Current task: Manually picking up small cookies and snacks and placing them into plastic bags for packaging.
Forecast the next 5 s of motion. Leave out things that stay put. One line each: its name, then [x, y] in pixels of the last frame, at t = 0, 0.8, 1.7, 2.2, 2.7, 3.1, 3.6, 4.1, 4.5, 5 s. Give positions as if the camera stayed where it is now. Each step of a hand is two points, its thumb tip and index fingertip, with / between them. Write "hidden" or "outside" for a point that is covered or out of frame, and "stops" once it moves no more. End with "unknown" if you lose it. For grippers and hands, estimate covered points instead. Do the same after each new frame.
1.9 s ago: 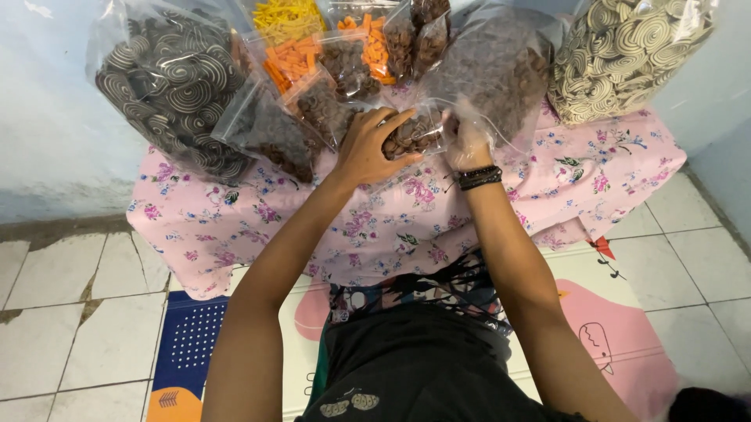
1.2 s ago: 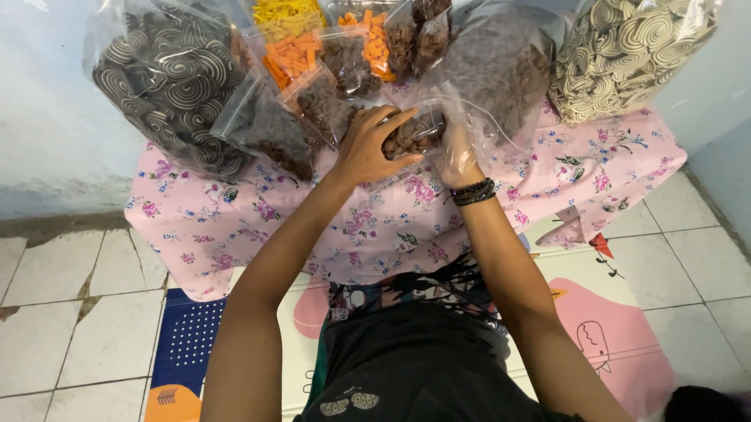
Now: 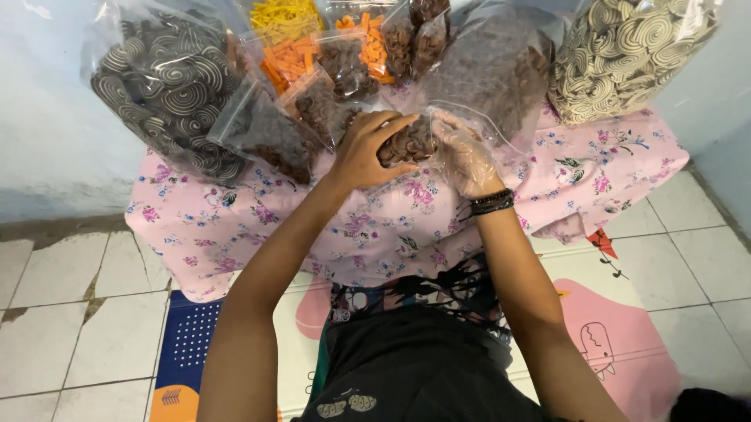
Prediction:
small clear zip bag of brown cookies: [407, 142] [446, 112] [455, 126] [442, 50] [423, 55] [417, 59] [433, 79] [440, 71] [444, 65] [455, 66]
left hand: [416, 171]/[416, 118] [453, 149]/[446, 73] [477, 151]/[457, 87] [448, 59]/[423, 7] [449, 87]/[411, 41] [446, 85]/[415, 43] [435, 58]/[439, 45] [440, 37]/[447, 48] [480, 58]/[463, 33] [487, 91]/[474, 28]
right hand: [435, 126]/[429, 113] [481, 79]/[461, 76] [478, 110]/[477, 102] [468, 33]/[464, 50] [443, 31]/[439, 11] [446, 35]/[447, 20] [438, 39]/[443, 36] [463, 46]/[461, 27] [490, 57]/[481, 46] [481, 74]/[468, 64]

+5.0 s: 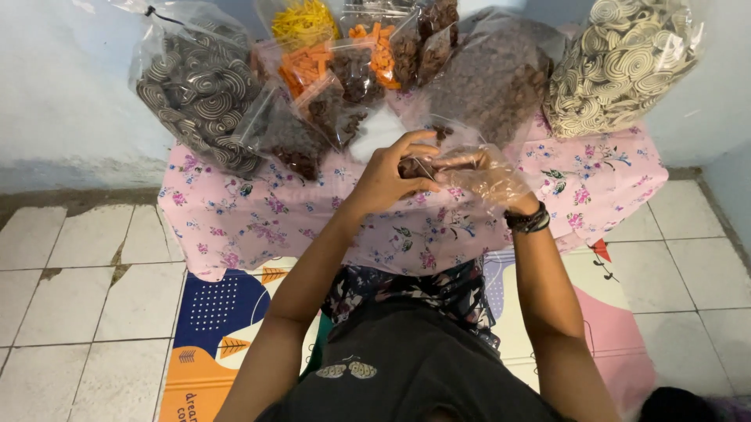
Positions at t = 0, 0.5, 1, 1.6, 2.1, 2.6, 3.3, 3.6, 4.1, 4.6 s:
left hand: [441, 192]/[434, 138] [436, 184]/[438, 127] [439, 179]/[434, 117] [411, 184]/[427, 128] [424, 182]/[425, 128] [420, 176]/[422, 129] [415, 184]/[430, 136] [416, 181]/[429, 133] [417, 178]/[427, 133] [416, 179]/[423, 133]
right hand: [437, 178]/[430, 164] [419, 171]/[416, 156] [410, 157]/[411, 153] [422, 152]/[427, 151] [422, 159]/[429, 141] [415, 161]/[424, 147] [424, 173]/[418, 156] [421, 162]/[421, 150] [418, 156]/[422, 141] [415, 153]/[422, 139]

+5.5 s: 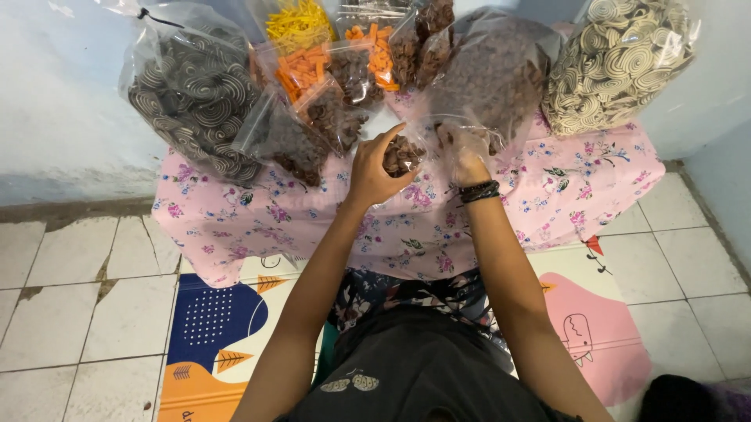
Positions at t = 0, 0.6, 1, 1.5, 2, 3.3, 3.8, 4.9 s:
small clear zip bag of brown cookies: [401, 157] [398, 159] [386, 162] [407, 183] [421, 193] [435, 211] [439, 222] [438, 220]
left hand: [417, 174]/[405, 127] [416, 175]/[399, 123] [386, 165]/[395, 132] [409, 159]/[408, 143] [433, 169]/[425, 162] [437, 184]/[437, 184] [445, 196]/[441, 189] [445, 197]/[441, 179]
right hand: [452, 116]/[457, 110] [448, 144]/[455, 136] [425, 143]/[427, 137] [412, 142]/[419, 141] [435, 171]/[435, 175] [459, 192]/[461, 195] [484, 208]/[464, 197] [475, 200]/[469, 203]

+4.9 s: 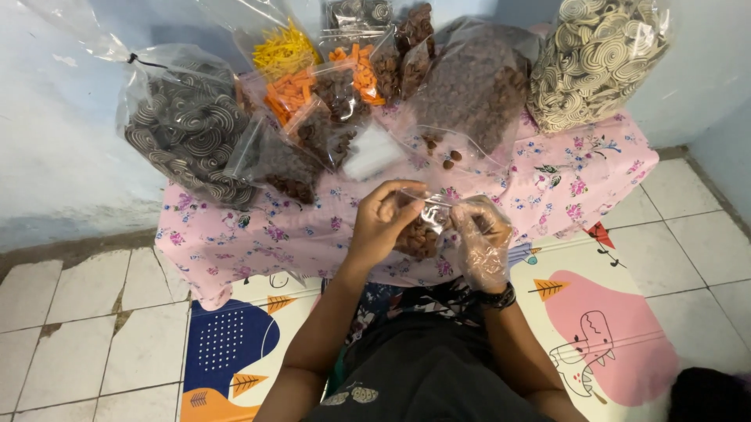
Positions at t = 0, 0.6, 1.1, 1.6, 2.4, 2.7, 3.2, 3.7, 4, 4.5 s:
small clear zip bag of brown cookies: [421, 227] [417, 219] [414, 220] [408, 219] [404, 229] [402, 233] [399, 245] [411, 256] [399, 254] [408, 254]
left hand: [424, 204]/[420, 187] [409, 196]/[409, 192] [418, 203]/[406, 196] [415, 200]/[405, 197] [414, 207]/[416, 211] [412, 209]/[414, 211] [409, 225]/[408, 229] [423, 239]/[421, 242] [418, 230]/[416, 231] [425, 243]/[430, 228]
right hand: [455, 205]/[451, 208] [438, 212]/[441, 209] [431, 216]/[435, 208] [424, 218]/[425, 213] [415, 217]/[412, 213] [413, 215]/[411, 210] [408, 225]/[411, 219] [426, 246]/[429, 235] [429, 260]/[433, 249] [417, 252]/[420, 240]

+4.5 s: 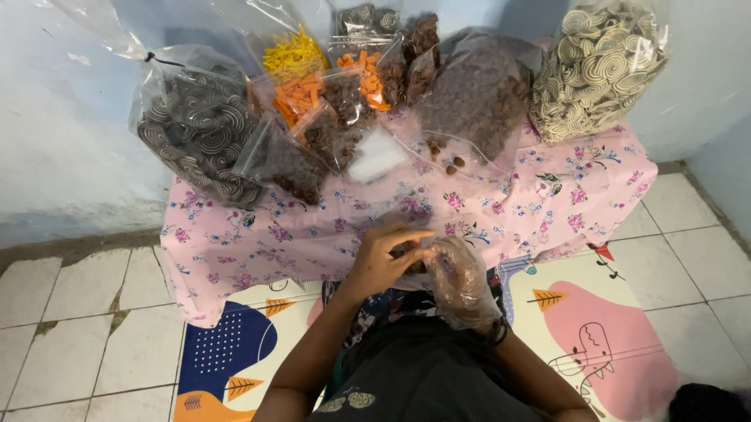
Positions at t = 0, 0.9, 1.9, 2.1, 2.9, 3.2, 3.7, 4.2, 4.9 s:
small clear zip bag of brown cookies: [412, 258] [412, 255] [369, 178] [382, 95] [388, 97] stops
left hand: [429, 247]/[434, 233] [421, 257]/[421, 235] [346, 142]/[341, 143] [368, 74]/[367, 74] [412, 219]/[408, 198] [477, 231]/[483, 229] [394, 191]/[404, 171] [389, 179]/[391, 181] [388, 176]/[380, 172]
right hand: [420, 258]/[424, 246] [425, 240]/[427, 243] [441, 247]/[443, 248] [432, 245]/[434, 239] [412, 213]/[418, 178] [376, 260]/[363, 224] [419, 211]/[416, 199] [384, 172]/[380, 165] [387, 158]/[386, 156]

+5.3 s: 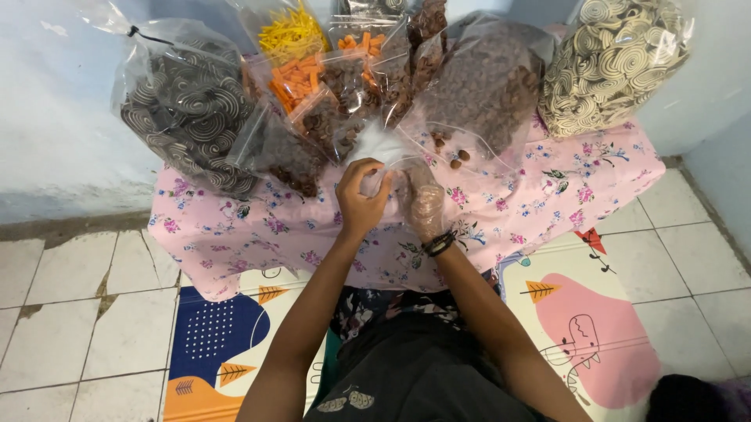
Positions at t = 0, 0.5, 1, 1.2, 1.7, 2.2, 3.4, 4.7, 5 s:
small empty clear zip bag: [387, 166] [462, 219] [423, 186] [418, 190] [422, 202] [419, 203] [439, 224] [415, 172] [411, 171]
left hand: [389, 171]/[383, 166] [404, 183]/[395, 175] [449, 226]/[447, 210] [431, 214]/[434, 209] [446, 217]/[434, 220] [444, 223]/[425, 236] [455, 240]/[469, 207] [417, 192]/[429, 144] [421, 190]/[424, 142]
right hand: [404, 171]/[403, 171] [475, 205]/[484, 189] [457, 208]/[458, 185] [423, 224]/[431, 197] [427, 227]/[428, 213] [433, 227]/[433, 220] [446, 242]/[444, 210] [466, 147]/[494, 161] [452, 136]/[471, 142]

